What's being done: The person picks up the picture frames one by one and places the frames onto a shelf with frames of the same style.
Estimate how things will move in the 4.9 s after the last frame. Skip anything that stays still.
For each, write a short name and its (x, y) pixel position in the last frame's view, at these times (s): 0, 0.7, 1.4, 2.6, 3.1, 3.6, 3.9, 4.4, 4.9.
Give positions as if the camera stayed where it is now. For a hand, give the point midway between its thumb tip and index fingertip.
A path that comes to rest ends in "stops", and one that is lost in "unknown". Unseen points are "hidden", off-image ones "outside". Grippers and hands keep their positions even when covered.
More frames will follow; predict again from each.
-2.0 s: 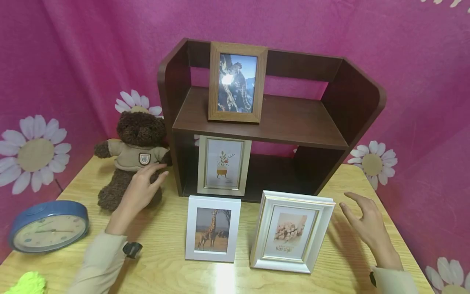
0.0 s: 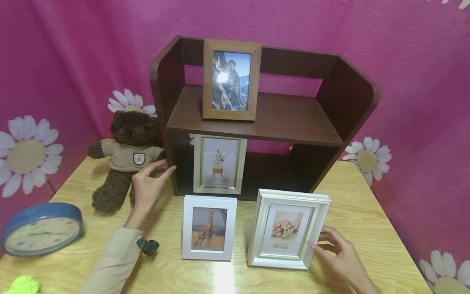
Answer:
white and gold picture frame with rose print: (286, 228) (286, 228) (287, 229) (284, 222) (288, 212) (288, 197) (289, 188) (286, 181) (282, 175)
right hand: (312, 233) (311, 233) (311, 233) (310, 226) (313, 219) (312, 206) (311, 198) (309, 191) (304, 183)

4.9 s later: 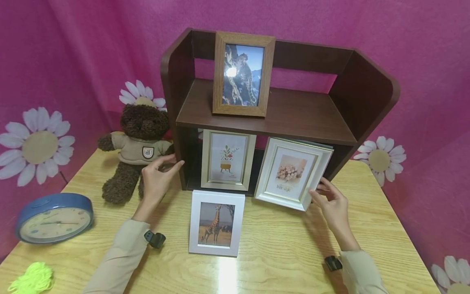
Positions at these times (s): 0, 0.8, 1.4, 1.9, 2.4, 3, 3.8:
white and gold picture frame with rose print: (291, 173) (287, 170) (283, 167) stops
right hand: (314, 182) (310, 178) (308, 174) (305, 170) stops

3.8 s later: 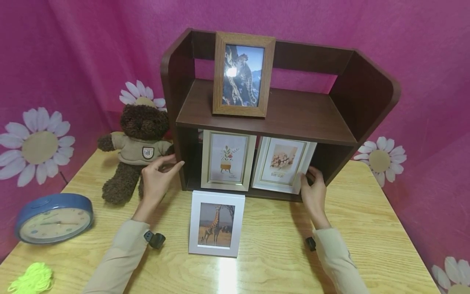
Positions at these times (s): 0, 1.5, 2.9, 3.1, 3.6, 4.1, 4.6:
right hand: (306, 169) (276, 194) (240, 219) (239, 223) stops

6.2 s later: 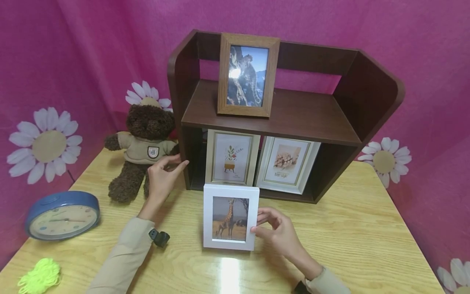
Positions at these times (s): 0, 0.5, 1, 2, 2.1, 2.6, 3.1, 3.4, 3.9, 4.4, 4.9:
white picture frame with giraffe photo: (230, 217) (244, 201) (262, 187) (307, 145) (311, 140) (327, 115) (330, 96) (324, 95) (321, 92) (319, 91) (318, 89)
right hand: (256, 218) (269, 205) (287, 193) (337, 159) (340, 155) (352, 132) (352, 110) (345, 107) (343, 102) (342, 100) (340, 98)

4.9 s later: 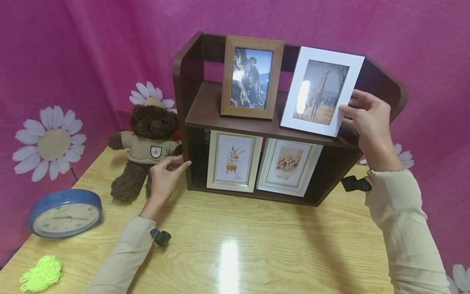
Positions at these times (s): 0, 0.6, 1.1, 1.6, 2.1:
right hand: (343, 101) (340, 100) (341, 101) (342, 106) (348, 130)

